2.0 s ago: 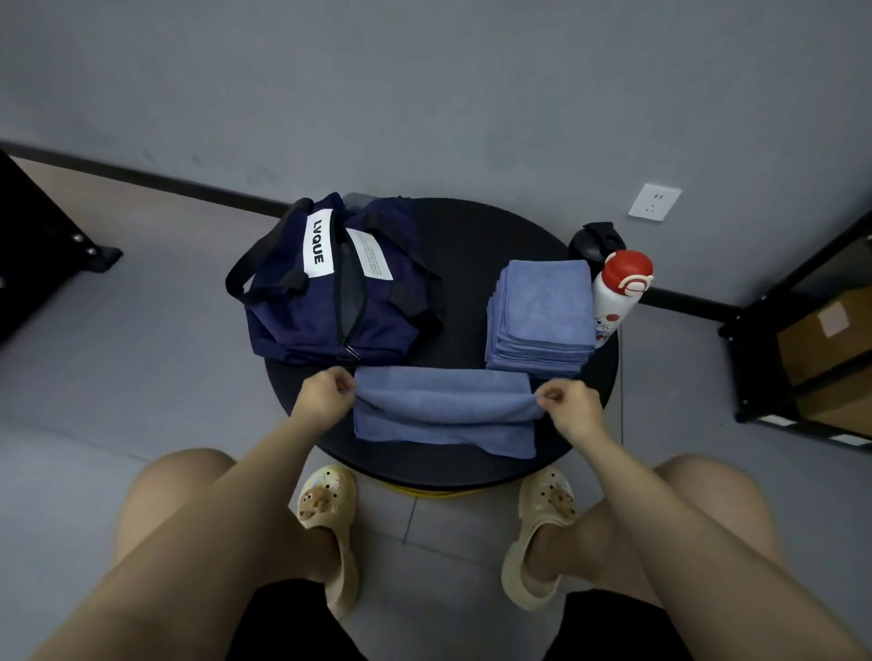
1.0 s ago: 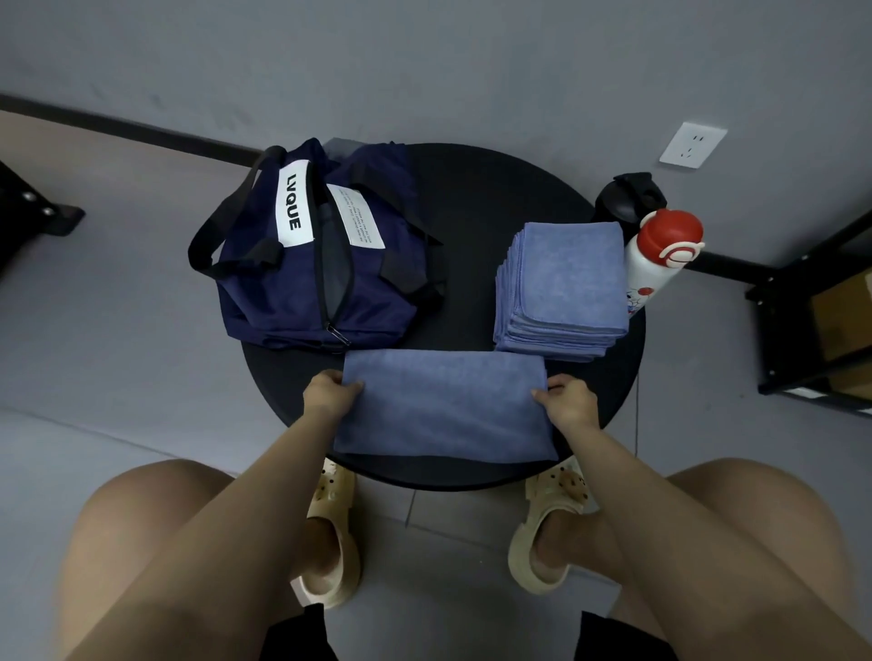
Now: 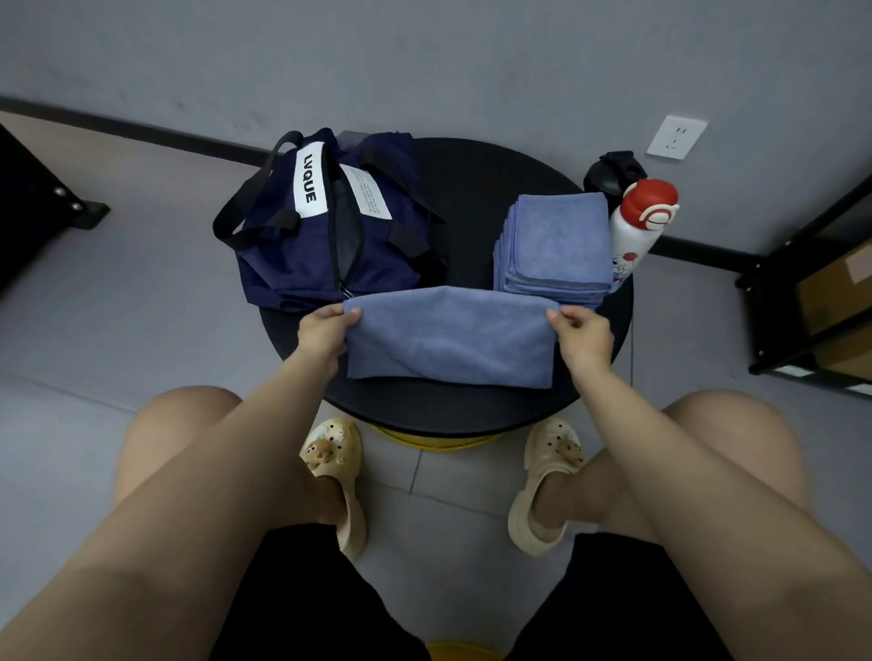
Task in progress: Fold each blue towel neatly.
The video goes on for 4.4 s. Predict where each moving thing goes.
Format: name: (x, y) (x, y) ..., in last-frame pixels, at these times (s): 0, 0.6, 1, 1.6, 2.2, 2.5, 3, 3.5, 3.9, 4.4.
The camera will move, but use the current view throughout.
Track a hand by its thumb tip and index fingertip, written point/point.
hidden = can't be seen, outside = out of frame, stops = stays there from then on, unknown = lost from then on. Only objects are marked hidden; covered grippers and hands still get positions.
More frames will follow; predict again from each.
blue towel: (451, 337) (458, 346) (452, 373) (452, 368) (455, 371) stops
left hand: (359, 312)/(358, 308) (337, 319)/(333, 312) (345, 338)/(343, 334) (388, 399)/(390, 379) (373, 375)/(381, 366) (374, 401)/(381, 393) (433, 381)/(438, 351) (392, 383)/(376, 350) (440, 353)/(436, 319) (391, 358)/(376, 330)
right hand: (552, 310)/(554, 310) (587, 322)/(582, 325) (558, 342)/(557, 336) (509, 407)/(506, 376) (548, 375)/(532, 359) (553, 395)/(533, 382) (481, 373)/(478, 348) (520, 380)/(532, 350) (462, 355)/(463, 322) (522, 358)/(539, 333)

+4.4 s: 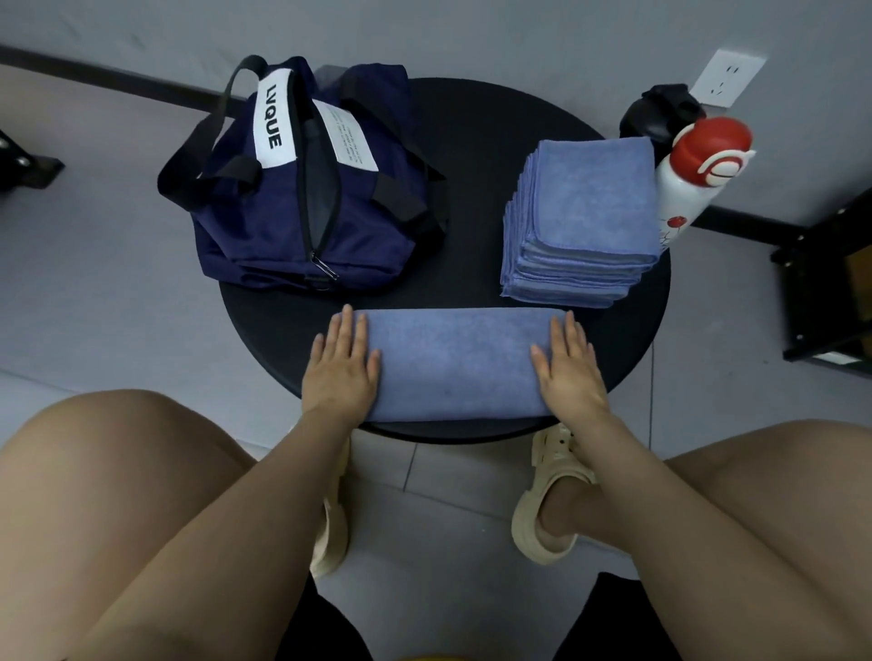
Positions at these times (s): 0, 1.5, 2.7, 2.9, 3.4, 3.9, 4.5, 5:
blue towel: (456, 364) (417, 361) (386, 361) (383, 361) (388, 361) (394, 362) (391, 366) (430, 342)
left hand: (376, 344)/(360, 310) (464, 339)/(457, 353) (339, 357)/(333, 342) (346, 352)/(334, 351) (380, 348)/(373, 307) (388, 354)/(378, 313) (352, 366)/(329, 363) (387, 340)/(373, 327)
right hand: (536, 345)/(556, 315) (478, 343)/(470, 327) (402, 389)/(399, 345) (404, 374)/(401, 335) (402, 361)/(408, 314) (406, 356)/(416, 312) (432, 351)/(445, 347) (478, 324)/(483, 313)

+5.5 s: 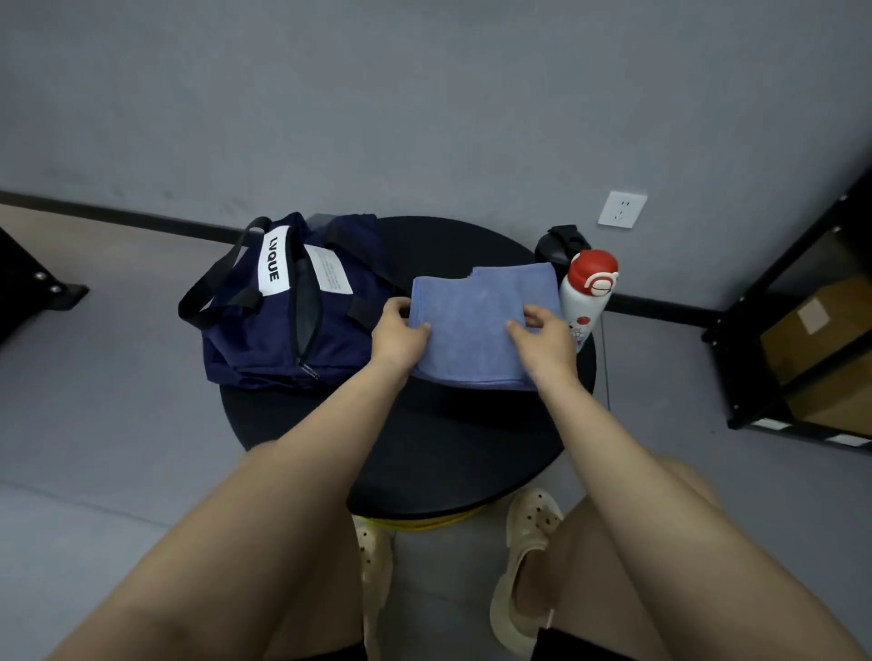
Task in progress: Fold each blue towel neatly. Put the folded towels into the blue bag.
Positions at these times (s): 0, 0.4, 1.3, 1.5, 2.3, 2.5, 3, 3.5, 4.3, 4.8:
blue towel: (470, 331) (517, 290) (515, 289) (516, 296) (518, 300) (508, 297) (517, 298) stops
navy duffel bag: (300, 303) (300, 303) (300, 303) (300, 303) (300, 303) (300, 303) (300, 303) (297, 304) (309, 334) (333, 378)
left hand: (424, 323)/(412, 302) (480, 287)/(467, 271) (478, 286)/(466, 270) (478, 295)/(466, 277) (508, 295)/(500, 263) (492, 291)/(486, 257) (345, 277)/(336, 244) (294, 323)/(296, 290) (293, 365)/(286, 317) (328, 439)/(324, 381)
right hand: (513, 317)/(519, 304) (560, 282)/(567, 271) (560, 280)/(560, 271) (559, 291)/(562, 279) (529, 293)/(544, 261) (518, 289)/(533, 255) (394, 284)/(404, 254) (311, 302)/(334, 285) (372, 333)/(379, 326) (408, 394)/(417, 382)

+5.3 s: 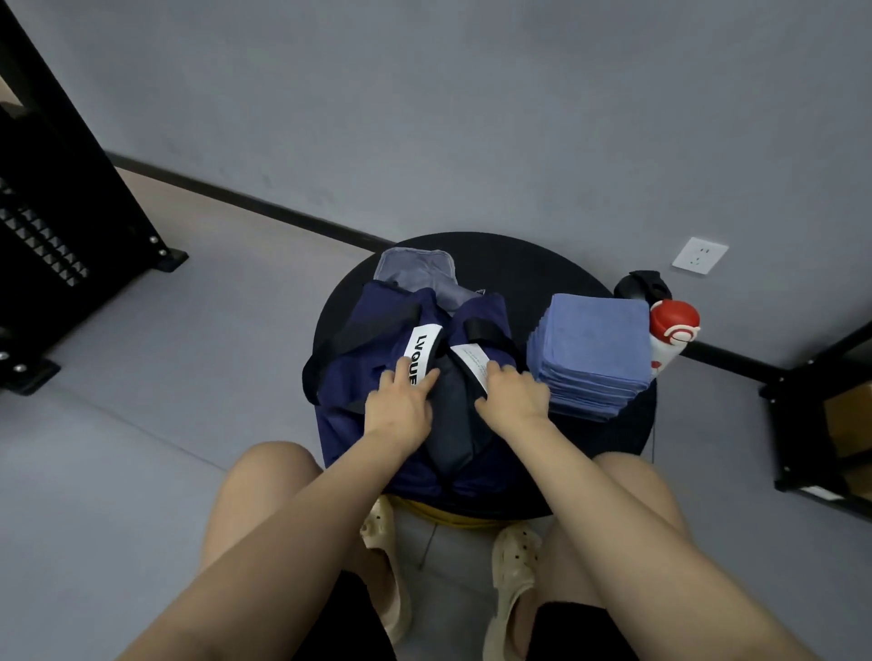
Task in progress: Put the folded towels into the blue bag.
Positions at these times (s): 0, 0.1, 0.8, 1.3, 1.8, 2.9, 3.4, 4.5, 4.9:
blue towel: (599, 338) (599, 338) (599, 338) (599, 338) (599, 338) (599, 338) (599, 338) (595, 334) (583, 315)
navy duffel bag: (425, 393) (424, 388) (437, 399) (432, 359) (424, 362) stops
left hand: (425, 395)/(434, 359) (418, 381)/(431, 343) (382, 328)/(405, 318) (373, 287)/(404, 255) (372, 304)/(384, 261) (364, 316)/(386, 270) (365, 308)/(391, 266) (378, 318)/(406, 273) (377, 318)/(405, 274)
right hand: (483, 395)/(492, 367) (475, 381)/(482, 346) (488, 302)/(484, 297) (515, 262)/(514, 258) (504, 314)/(501, 285) (513, 292)/(506, 270) (557, 298)/(555, 272) (611, 342)/(638, 344) (615, 332)/(627, 307)

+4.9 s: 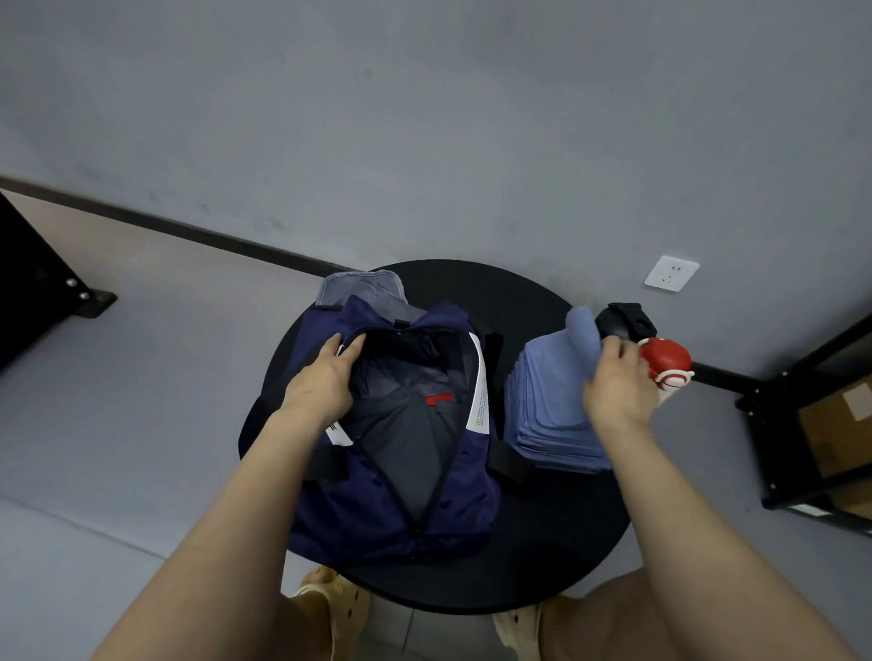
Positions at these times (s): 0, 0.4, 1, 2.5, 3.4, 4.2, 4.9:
blue towel: (568, 368) (558, 366) (567, 364) (558, 367) (525, 318) (361, 362) (366, 372)
navy duffel bag: (395, 431) (393, 430) (394, 430) (393, 430) (390, 428) (383, 421) (372, 413)
left hand: (329, 388)/(360, 329) (330, 390)/(360, 328) (328, 391)/(358, 329) (328, 391)/(356, 329) (321, 385)/(345, 317) (317, 375)/(331, 309) (310, 381)/(330, 308)
right hand: (604, 383)/(614, 353) (519, 396)/(568, 356) (544, 386)/(588, 360) (539, 401)/(577, 357) (542, 348)/(550, 315) (397, 390)/(372, 365) (378, 386)/(369, 362)

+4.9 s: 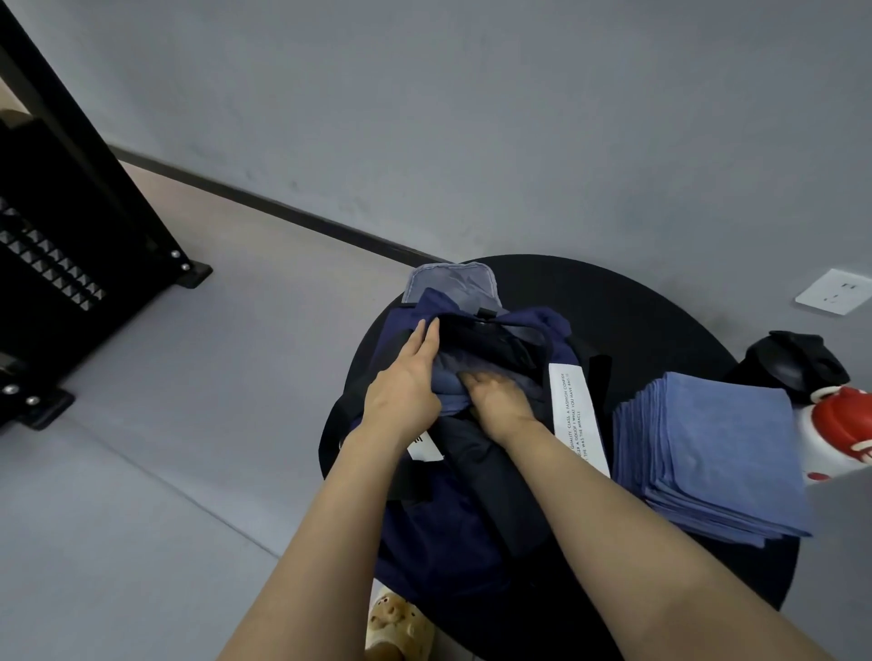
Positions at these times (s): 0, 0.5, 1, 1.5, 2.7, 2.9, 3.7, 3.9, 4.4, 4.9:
blue towel: (459, 384) (461, 377) (469, 372) (473, 379) (485, 393) stops
navy duffel bag: (474, 443) (471, 441) (473, 444) (475, 446) (476, 457) (479, 463) (489, 461) stops
left hand: (407, 398)/(433, 314) (411, 399)/(434, 316) (416, 397)/(435, 318) (420, 397)/(441, 320) (427, 400)/(452, 329) (434, 403)/(463, 329) (449, 404)/(484, 340) stops
right hand: (469, 400)/(460, 370) (454, 394)/(451, 363) (450, 406)/(445, 363) (457, 393)/(456, 364) (477, 390)/(472, 361) (501, 389)/(487, 359) (701, 440)/(727, 407) (727, 444)/(750, 413) (775, 449)/(785, 438) (722, 433)/(761, 420)

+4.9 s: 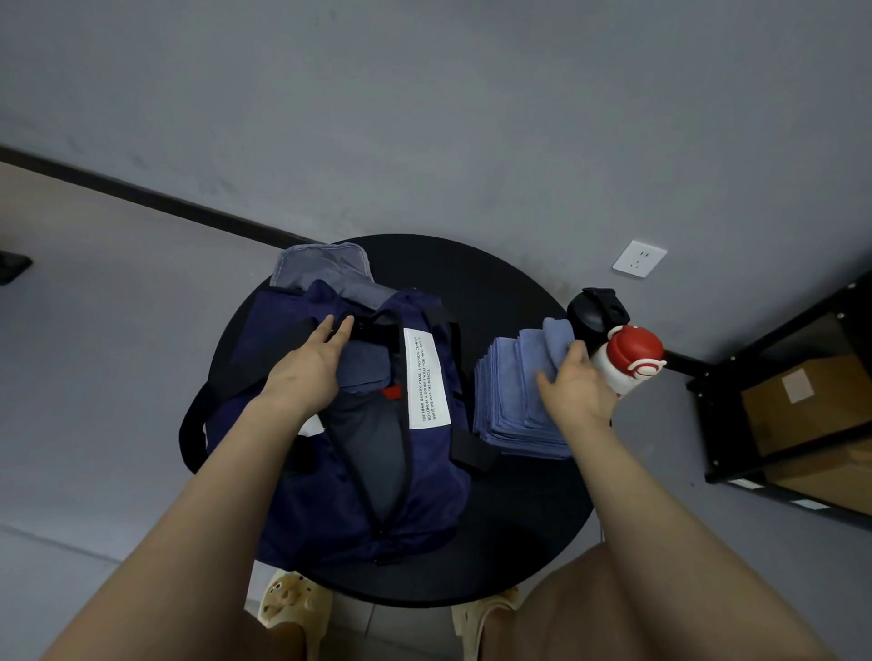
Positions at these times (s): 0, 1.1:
blue towel: (548, 368) (541, 348)
right hand: (545, 370)/(571, 356) (557, 376)/(560, 336)

